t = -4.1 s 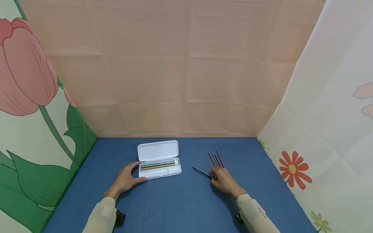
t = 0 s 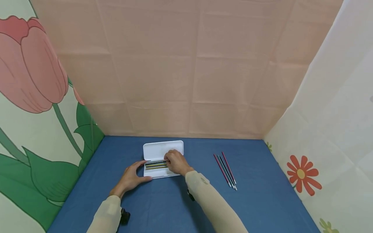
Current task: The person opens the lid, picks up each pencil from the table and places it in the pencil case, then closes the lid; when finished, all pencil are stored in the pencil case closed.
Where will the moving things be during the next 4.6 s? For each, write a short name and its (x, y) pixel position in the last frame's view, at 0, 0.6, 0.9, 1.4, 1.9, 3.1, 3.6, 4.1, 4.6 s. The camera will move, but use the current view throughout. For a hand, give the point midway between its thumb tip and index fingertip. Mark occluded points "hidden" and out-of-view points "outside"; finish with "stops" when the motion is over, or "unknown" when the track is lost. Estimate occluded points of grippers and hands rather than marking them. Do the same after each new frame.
red pencil: (222, 170) (222, 170) (222, 170) (222, 170) (222, 170) (222, 170) (219, 167) (218, 175) (216, 176)
right hand: (164, 161) (164, 163) (171, 164) (183, 166) (194, 168) (214, 170) (215, 171) (215, 175) (214, 177)

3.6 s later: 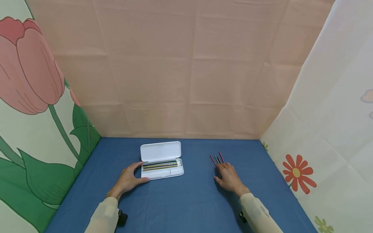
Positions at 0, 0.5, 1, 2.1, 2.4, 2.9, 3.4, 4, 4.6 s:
red pencil: (217, 166) (215, 174) (214, 176) (203, 171) (196, 168) (187, 166) (174, 164) (164, 163) (161, 164)
right hand: (213, 171) (212, 175) (211, 177) (201, 172) (195, 170) (185, 167) (173, 165) (167, 164) (161, 164)

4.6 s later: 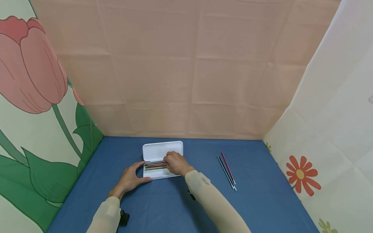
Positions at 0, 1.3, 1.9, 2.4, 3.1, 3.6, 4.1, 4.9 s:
right hand: (163, 164) (161, 163) (160, 163) (163, 165) (183, 168) (198, 169) (212, 169) (218, 170)

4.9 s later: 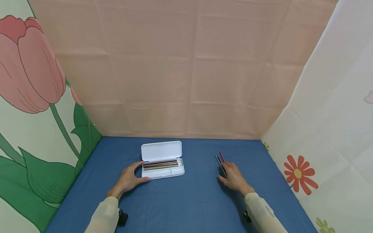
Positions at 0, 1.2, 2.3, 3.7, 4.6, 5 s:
light blue pencil: (223, 171) (214, 175) (200, 168) (164, 164) (160, 165) (160, 165)
right hand: (217, 170) (214, 176) (200, 171) (166, 164) (161, 166) (160, 165)

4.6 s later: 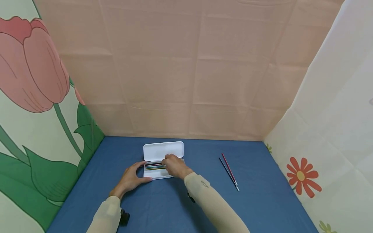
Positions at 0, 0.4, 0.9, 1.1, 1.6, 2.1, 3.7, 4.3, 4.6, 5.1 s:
right hand: (162, 166) (161, 165) (162, 164) (162, 165) (168, 165) (184, 167) (222, 171) (222, 174) stops

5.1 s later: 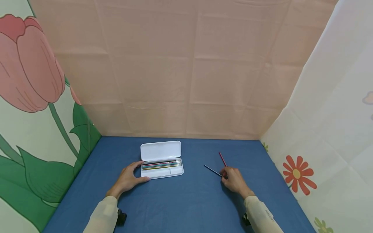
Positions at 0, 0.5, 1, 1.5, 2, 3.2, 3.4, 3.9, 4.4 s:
dark blue pencil: (220, 175) (218, 174) (209, 169) (193, 165) (177, 163) (160, 165) stops
right hand: (219, 176) (218, 176) (209, 172) (193, 167) (178, 164) (160, 164) stops

